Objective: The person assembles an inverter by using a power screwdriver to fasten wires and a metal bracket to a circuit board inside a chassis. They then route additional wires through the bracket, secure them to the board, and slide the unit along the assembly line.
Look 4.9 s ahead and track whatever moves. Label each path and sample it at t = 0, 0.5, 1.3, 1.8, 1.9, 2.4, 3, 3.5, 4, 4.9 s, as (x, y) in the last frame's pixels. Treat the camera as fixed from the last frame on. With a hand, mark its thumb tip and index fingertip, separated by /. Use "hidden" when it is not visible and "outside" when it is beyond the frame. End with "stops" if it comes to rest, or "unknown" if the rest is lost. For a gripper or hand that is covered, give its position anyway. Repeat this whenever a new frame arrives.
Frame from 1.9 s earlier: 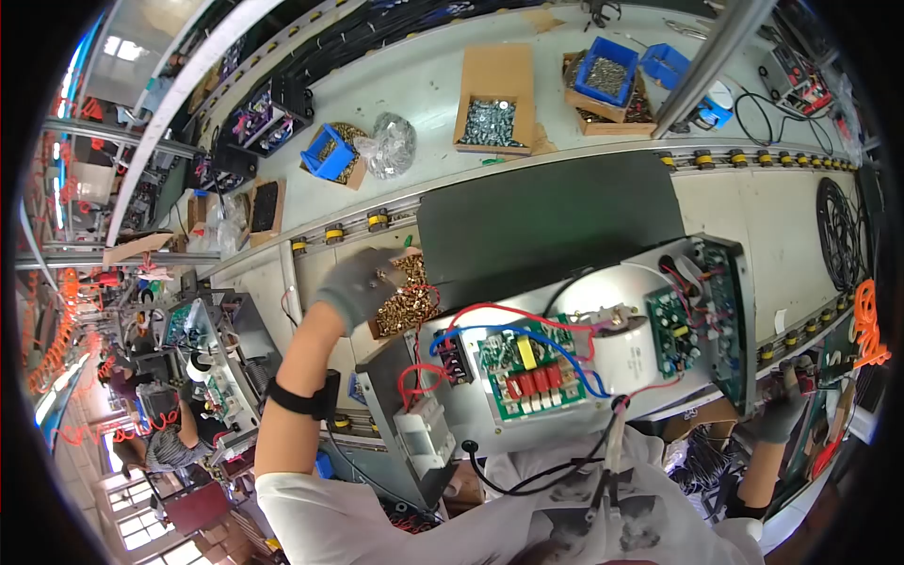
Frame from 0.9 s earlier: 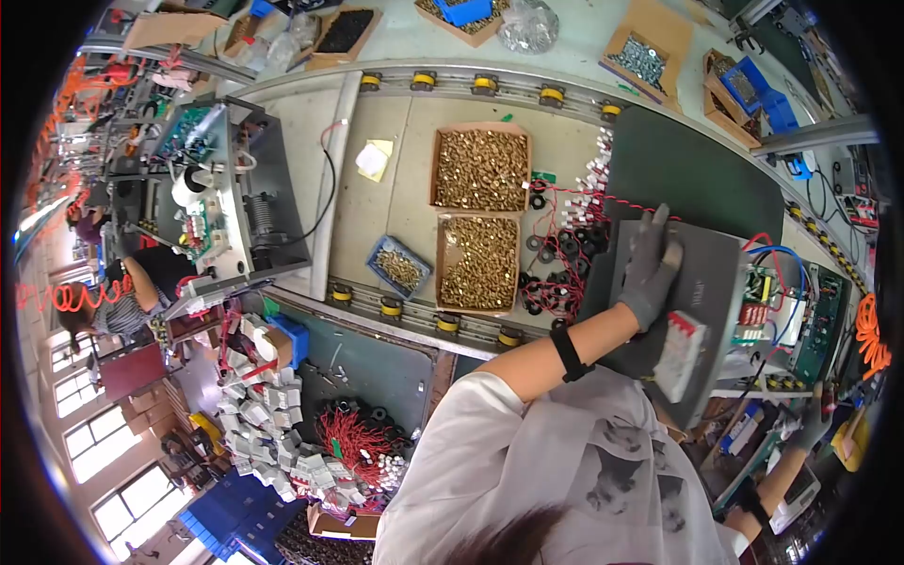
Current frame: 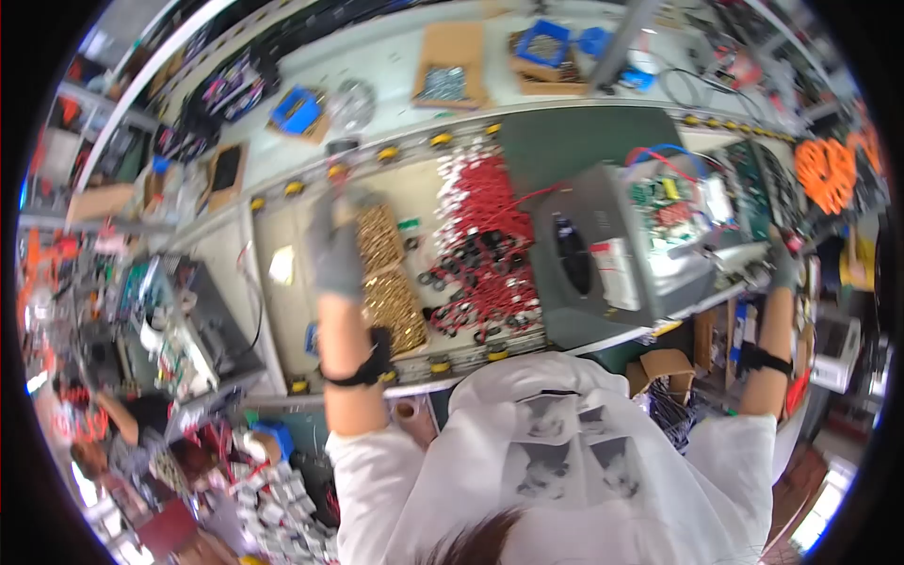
red pneumatic screwdriver: (792, 243) (782, 248) (757, 353) (759, 346) (765, 344) (773, 349) (768, 344) (762, 338) (747, 306) (758, 291)
black ring coil with twisted red lead: (340, 150) (655, 464) (726, 349) (752, 329) (760, 313) (773, 288) (768, 284) (712, 259) stops
black power cable with white-sleeved ends: (687, 286) (687, 286) (687, 286) (687, 286) (687, 286) (687, 286) (687, 286) (687, 286) (687, 286) (659, 268)
left hand: (346, 207)/(351, 191) (597, 469)/(597, 461) (700, 381)/(705, 365) (746, 337)/(740, 319) (748, 316)/(744, 301) (758, 288)/(767, 279) (754, 293)/(764, 281) (716, 259)/(714, 243) (664, 325)/(673, 299) (630, 300)/(626, 292)
right hand: (772, 230)/(778, 233) (770, 238)/(775, 235) (742, 371)/(744, 354) (742, 357)/(746, 342) (747, 351)/(753, 339) (760, 348)/(765, 339) (755, 344)/(758, 334) (749, 337)/(752, 326) (730, 307)/(738, 288) (743, 287)/(754, 272)

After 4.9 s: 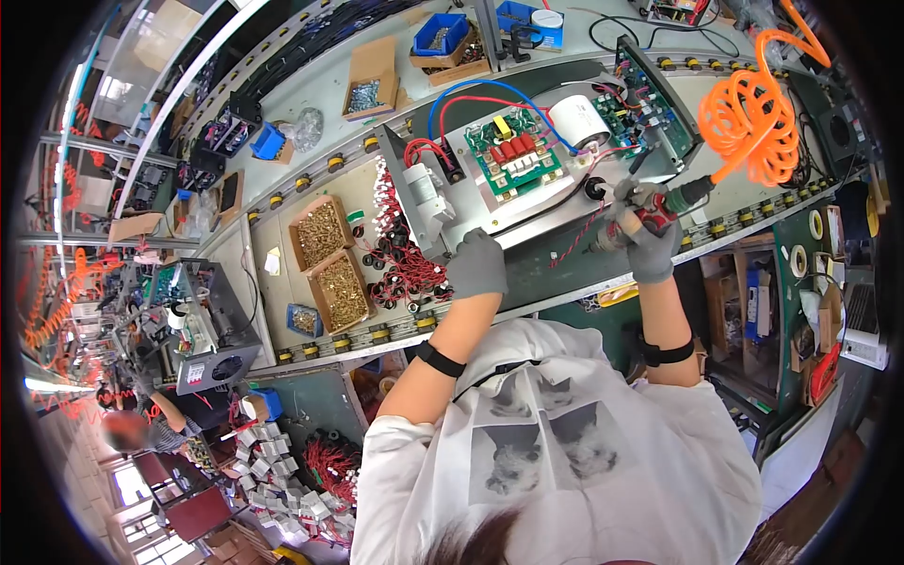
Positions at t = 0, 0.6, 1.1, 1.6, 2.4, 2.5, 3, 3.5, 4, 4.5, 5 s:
red pneumatic screwdriver: (653, 216) (678, 235) (681, 226) (617, 295) (599, 308) (609, 314) (636, 298) (674, 274) (684, 261) (713, 248) (717, 223)
black power cable with white-sleeved ends: (541, 216) (548, 189) (534, 212) (530, 217) (530, 217) (530, 217) (530, 217) (530, 217) (530, 217) (558, 192) (559, 213)
left hand: (487, 250)/(485, 243) (545, 162)/(553, 164) (515, 230)/(506, 209) (353, 308)/(346, 305) (333, 300)/(335, 296) (330, 292)/(335, 287) (501, 278)/(522, 293) (536, 257)/(554, 280) (548, 254)/(564, 255) (529, 137)/(531, 148) (529, 199)/(542, 209)
right hand: (622, 212)/(639, 190) (662, 226)/(672, 211) (662, 212)/(671, 188) (626, 291)/(644, 247) (579, 301)/(617, 271) (602, 305)/(637, 272) (731, 327)/(704, 251) (743, 285)/(726, 234) (749, 274)/(735, 224) (782, 255)/(768, 212) (782, 225)/(774, 179)

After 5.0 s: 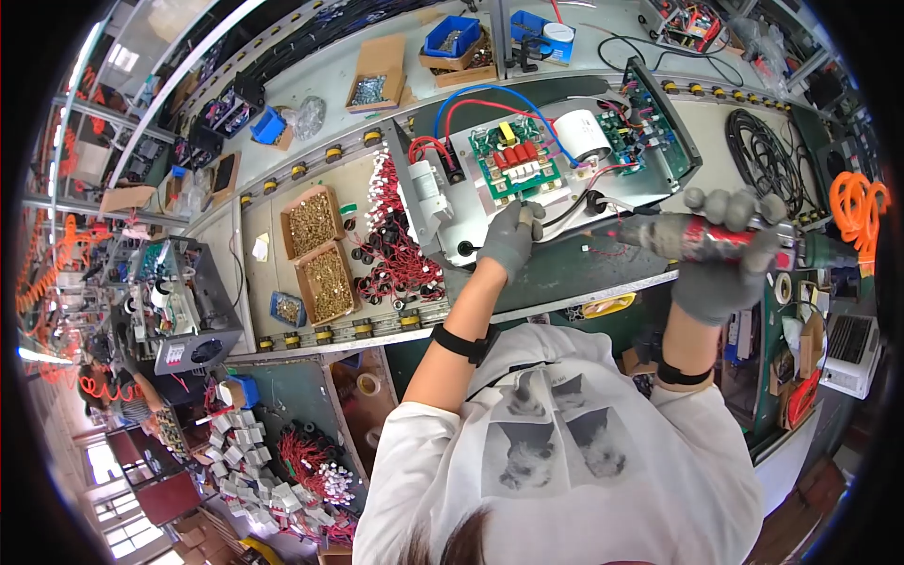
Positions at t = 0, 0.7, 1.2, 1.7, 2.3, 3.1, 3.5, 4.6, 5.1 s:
red pneumatic screwdriver: (710, 240) (592, 164) (556, 162) (508, 136) (538, 149) (703, 248) (763, 277) (656, 151) (628, 145)
black power cable with white-sleeved ends: (554, 222) (550, 220) (531, 219) (486, 245) (520, 236) (520, 236) (531, 233) (558, 217) (504, 246)
left hand: (527, 205)/(538, 216) (519, 203)/(530, 208) (515, 198)/(528, 209) (512, 197)/(529, 209) (511, 244)/(515, 223) (565, 219)/(582, 226) (618, 222)/(599, 196) (557, 187)/(567, 186) (557, 187)/(552, 192)
right hand: (772, 246)/(767, 204) (610, 135)/(594, 134) (529, 142)/(559, 124) (471, 137)/(490, 114) (493, 148)/(514, 112) (736, 244)/(746, 214) (809, 286)/(812, 263) (659, 125)/(665, 119) (598, 126)/(618, 114)

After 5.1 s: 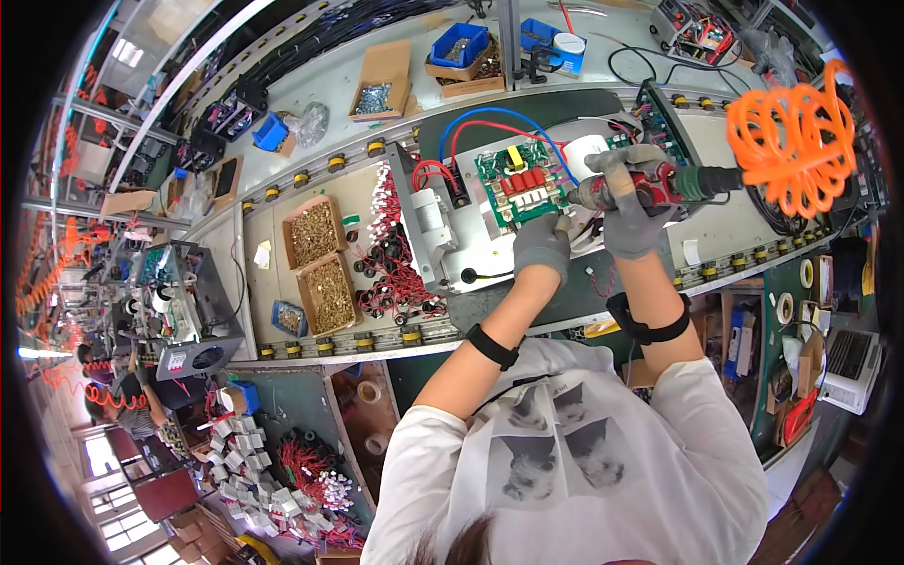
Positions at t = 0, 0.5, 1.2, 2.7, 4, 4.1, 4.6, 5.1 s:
red pneumatic screwdriver: (643, 188) (606, 156) (599, 146) (595, 345) hidden hidden hidden hidden
black ring coil with twisted red lead: (593, 226) (593, 226) (593, 226) (593, 226) (593, 225) (584, 223) (550, 214) (588, 227)
left hand: (564, 216)/(559, 219) (564, 216)/(560, 226) (569, 222)/(557, 227) (454, 282)/(465, 282) (459, 277)/(461, 283) (458, 277)/(461, 284) (460, 281)/(463, 283) (464, 281)/(462, 285)
right hand: (613, 166)/(634, 153) (563, 149)/(583, 131) (565, 149)/(581, 126) (575, 344)/(591, 338) (784, 263)/(782, 236) (790, 214)/(783, 182) (609, 77)/(603, 63) (629, 130)/(623, 131)

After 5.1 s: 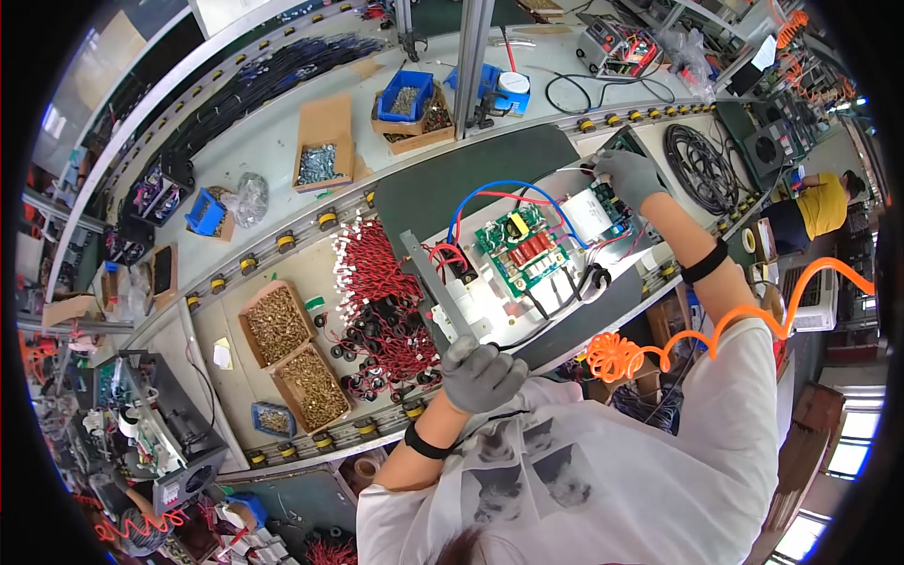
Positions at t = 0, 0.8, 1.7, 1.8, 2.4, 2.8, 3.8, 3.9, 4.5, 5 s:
open metal inverter chassis with circuit boards: (540, 257) (545, 259) (525, 237) (527, 237) (537, 270) (544, 262) (544, 242) stops
black ring coil with twisted red lead: (596, 278) (595, 277) (621, 280) (621, 280) (621, 280) (621, 280) hidden hidden hidden hidden
left hand: (513, 363)/(516, 368) (514, 370)/(518, 369) (394, 213)/(400, 239) (388, 233)/(401, 260) (506, 420)/(497, 408) (540, 412)/(534, 395) (317, 386)/(314, 380) (327, 373)/(326, 365) (349, 312)/(346, 304) (345, 366)/(342, 346)
right hand: (605, 175)/(599, 176) (602, 183)/(601, 181) (627, 402)/(630, 392) (566, 416)/(577, 401) (614, 413)/(615, 381) (655, 375)/(638, 357) (604, 357)/(642, 336) (572, 369)/(609, 355) (523, 370)/(535, 342) (385, 365)/(365, 337)

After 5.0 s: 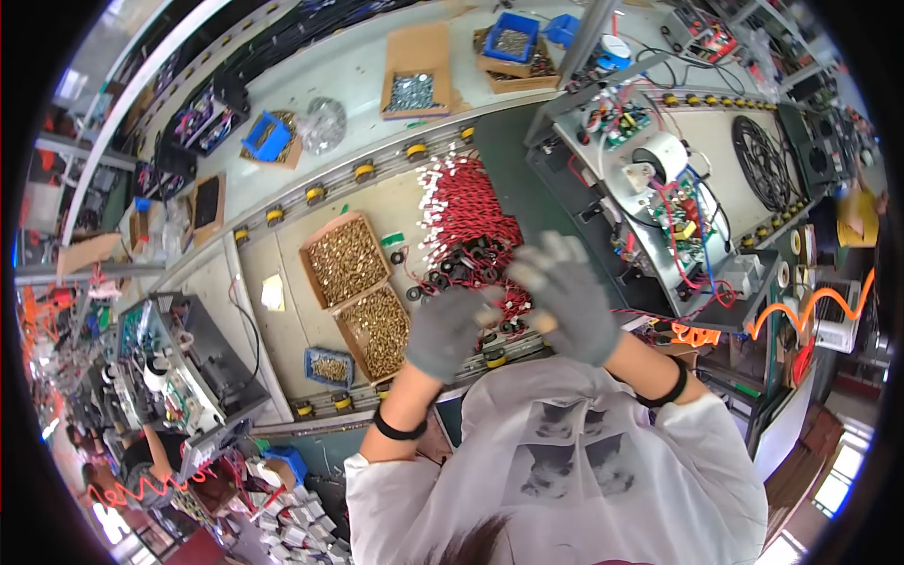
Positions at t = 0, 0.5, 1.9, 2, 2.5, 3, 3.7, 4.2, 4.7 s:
black wire with white sleeve: (603, 177) (603, 177) (603, 152) (602, 150) (629, 148) (634, 154) (626, 160) (619, 160) (603, 166)
left hand: (487, 307)/(483, 285) (523, 273)/(513, 259) (597, 209)/(587, 173) (607, 186)/(589, 148) (642, 169)/(620, 131) (651, 205)/(631, 165) (650, 205)/(633, 167) (649, 202)/(640, 176) (636, 246)/(631, 220)
right hand: (542, 307)/(531, 274) (555, 269)/(542, 251) (638, 127)/(626, 118) (640, 126)/(631, 117) (625, 117)/(620, 113) (625, 116)/(616, 113) (618, 120)/(615, 117) (613, 116)/(622, 115) (664, 167)/(658, 137)

